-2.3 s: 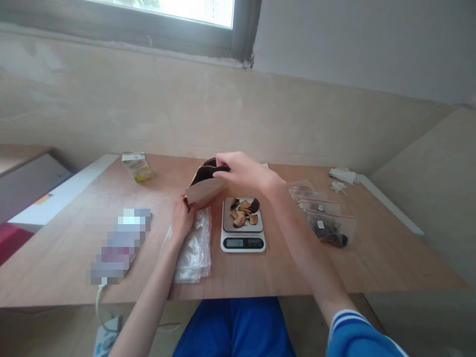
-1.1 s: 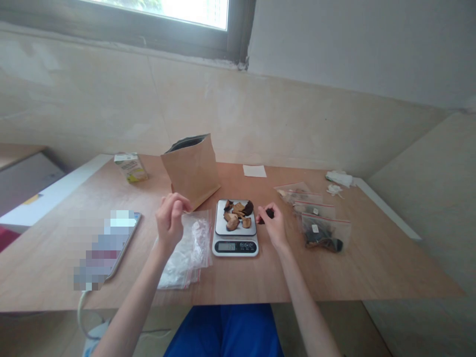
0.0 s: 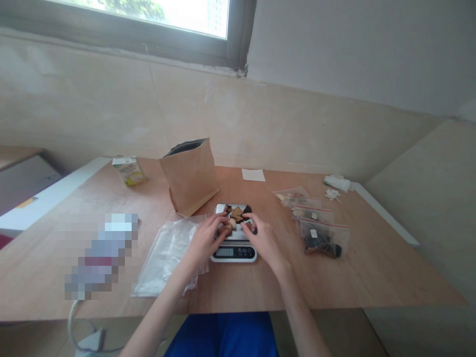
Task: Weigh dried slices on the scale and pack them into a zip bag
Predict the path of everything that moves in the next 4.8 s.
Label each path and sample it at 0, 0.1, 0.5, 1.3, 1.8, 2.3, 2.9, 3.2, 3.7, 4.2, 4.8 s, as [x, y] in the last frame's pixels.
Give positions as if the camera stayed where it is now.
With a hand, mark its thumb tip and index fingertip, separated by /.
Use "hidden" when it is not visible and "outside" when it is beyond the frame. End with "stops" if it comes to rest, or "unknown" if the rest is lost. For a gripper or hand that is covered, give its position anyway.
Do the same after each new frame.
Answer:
dark curled dried slice: hidden hidden hidden [242, 207] [240, 207] [245, 206] [252, 204] [237, 211] stops
left hand: [227, 229]/[229, 222] [228, 228]/[229, 217] [212, 232]/[215, 225] [208, 241]/[214, 235] [200, 243]/[207, 240] [201, 242]/[205, 239] [202, 242]/[206, 239] [202, 242]/[204, 238] [203, 242]/[205, 237] [202, 243]/[205, 238] [201, 238]/[198, 248]
right hand: [244, 222]/[242, 216] [243, 212]/[240, 210] [236, 212]/[238, 211] [263, 211]/[261, 216] [243, 206]/[242, 201] [266, 208]/[265, 199] [254, 206]/[250, 208] [252, 201]/[250, 201] [252, 208]/[252, 205] [249, 210]/[249, 204] [265, 239]/[258, 240]

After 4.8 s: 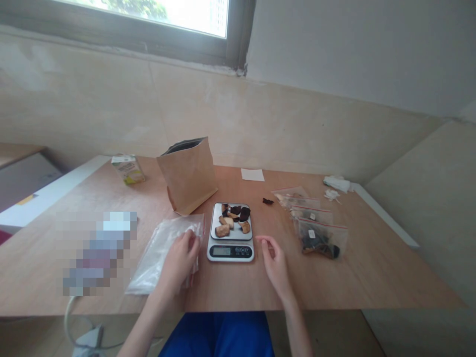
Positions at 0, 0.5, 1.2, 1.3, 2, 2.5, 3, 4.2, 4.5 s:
clear zip bag with red seal: [164, 252] [174, 236] [177, 240] [182, 240] [206, 243] [198, 226] [204, 223] [197, 220] [199, 219]
small dark dried slice: [268, 201] [257, 213] [237, 236] [234, 234] [237, 234] [237, 234] [236, 230] hidden hidden
left hand: [198, 237]/[195, 246] [180, 241]/[179, 250] [181, 244]/[180, 256] [183, 244]/[182, 256] [209, 254]/[203, 270] [188, 216]/[185, 233] [197, 205]/[191, 219] [181, 207]/[190, 212] [183, 206]/[193, 209]
right hand: [262, 239]/[255, 240] [262, 209]/[257, 202] [240, 238]/[239, 237] [236, 239]/[233, 240] [210, 254]/[208, 262] [252, 226]/[248, 225] [241, 236]/[235, 225] [218, 225]/[217, 213] [216, 234]/[214, 224]

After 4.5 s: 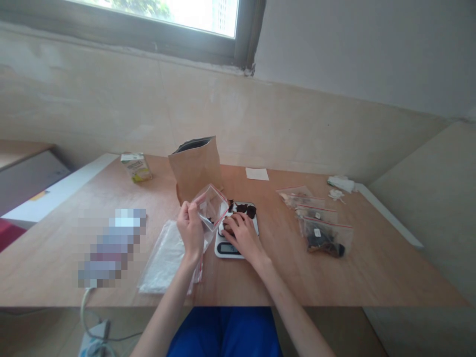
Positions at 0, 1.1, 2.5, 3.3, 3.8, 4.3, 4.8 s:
clear zip bag with red seal: [209, 216] [208, 213] [216, 211] [218, 218] [220, 218] [237, 224] [240, 237]
pile of dried slices: [232, 221] [209, 215] [217, 209] [219, 218] [220, 218] [237, 230] [241, 244]
large dark dried slice: [251, 211] [240, 210] [250, 210] [252, 201] hidden hidden hidden
left hand: [193, 203]/[202, 206] [192, 203]/[199, 209] [197, 202]/[205, 196] [198, 212]/[205, 210] [199, 214]/[207, 209] [216, 227]/[219, 217] [225, 227]/[226, 222]
right hand: [223, 231]/[222, 222] [234, 204]/[232, 191] [250, 199]/[244, 195] [260, 202]/[256, 197] [252, 218]/[246, 211] [257, 227]/[247, 220] [261, 233]/[253, 218]

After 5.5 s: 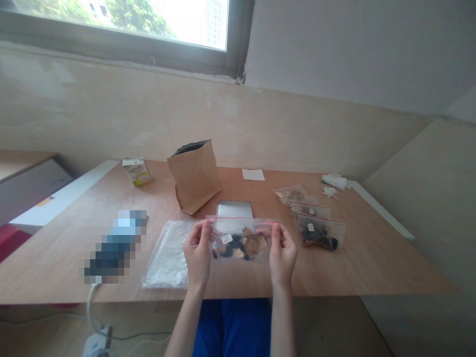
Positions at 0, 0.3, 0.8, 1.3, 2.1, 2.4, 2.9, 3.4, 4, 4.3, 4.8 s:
left hand: [208, 222]/[213, 223] [207, 223]/[212, 227] [206, 221]/[212, 225] [212, 224]/[213, 229] [221, 226]/[222, 226] [217, 227]/[218, 227] [218, 226]/[219, 226] [223, 227]/[224, 228] [226, 230]/[226, 231] [225, 230]/[224, 230] [230, 231]/[229, 232]
right hand: [275, 225]/[266, 226] [275, 225]/[265, 228] [262, 225]/[256, 226] [267, 226]/[256, 228] [258, 226]/[253, 225] [259, 225]/[254, 226] [254, 228]/[250, 228] [254, 228]/[253, 230] [248, 229]/[246, 231] [245, 230]/[245, 232] [243, 230]/[241, 232]

